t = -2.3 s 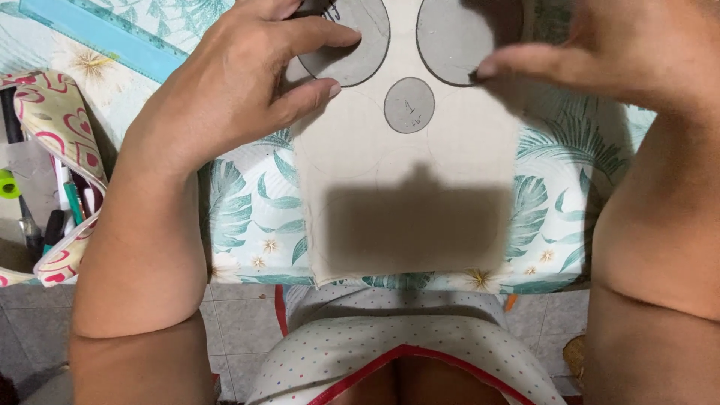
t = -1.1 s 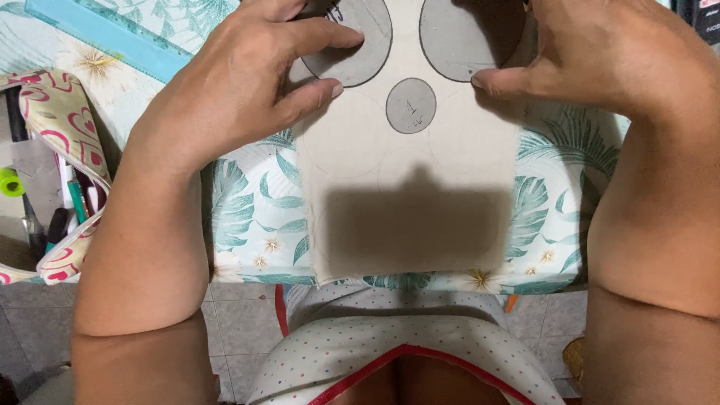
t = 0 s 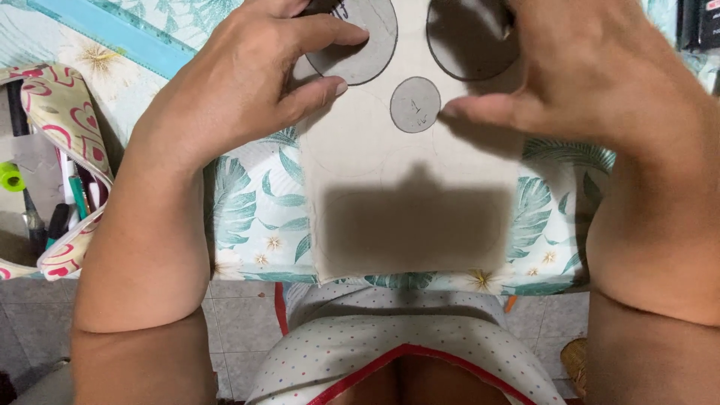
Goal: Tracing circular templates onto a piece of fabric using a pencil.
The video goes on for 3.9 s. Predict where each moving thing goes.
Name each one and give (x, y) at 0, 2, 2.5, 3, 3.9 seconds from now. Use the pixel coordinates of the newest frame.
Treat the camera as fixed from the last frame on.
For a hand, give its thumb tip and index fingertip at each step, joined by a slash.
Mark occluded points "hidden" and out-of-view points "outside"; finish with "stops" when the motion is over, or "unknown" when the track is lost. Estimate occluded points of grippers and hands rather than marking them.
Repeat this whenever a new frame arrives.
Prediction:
left hand: (342, 86)/(359, 38) (336, 82)/(355, 43) (338, 79)/(355, 41) (340, 84)/(361, 26) (379, 91)/(374, 82)

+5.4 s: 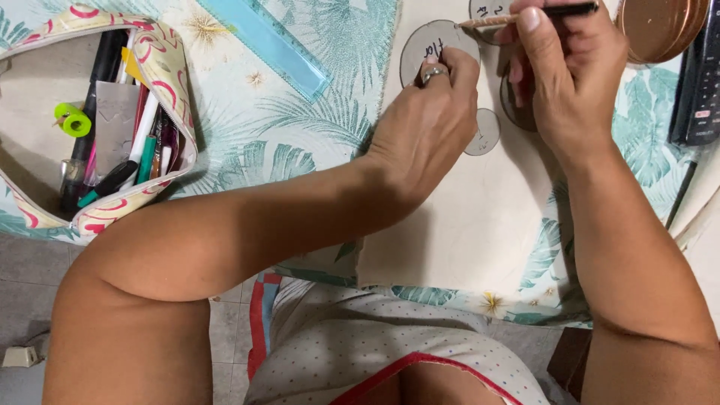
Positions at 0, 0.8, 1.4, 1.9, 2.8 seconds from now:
pink and black pencil: (526, 16) (448, 121) (431, 121) (456, 132) (536, 34)
left hand: (428, 85)/(440, 65) (415, 63)/(416, 82) (443, 66)/(443, 64) (419, 68)/(437, 77) (433, 79)/(446, 95)
right hand: (531, 7)/(514, 31) (430, 119)/(448, 110) (417, 125)/(422, 114) (456, 130)/(449, 124) (537, 12)/(538, 37)

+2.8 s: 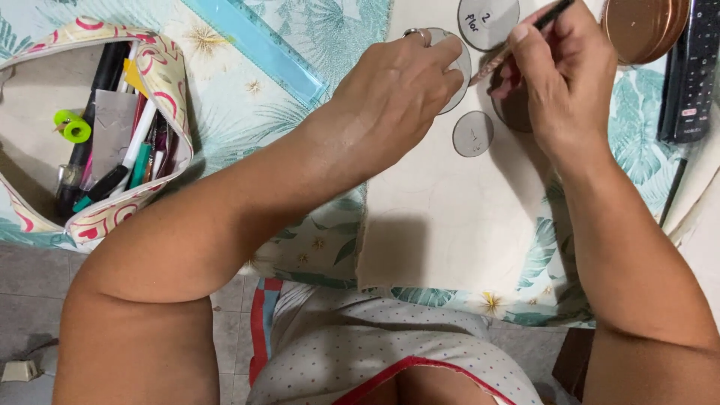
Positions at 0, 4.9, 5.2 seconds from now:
pink and black pencil: (520, 40) (591, 86) (591, 86)
grey circle template marked 'flor 3': (434, 71) (445, 50) (439, 54)
left hand: (424, 85)/(437, 100) (431, 72)/(450, 59) (435, 84)/(454, 58)
right hand: (520, 19)/(522, 43) (613, 46)/outside (563, 61)/(581, 12)

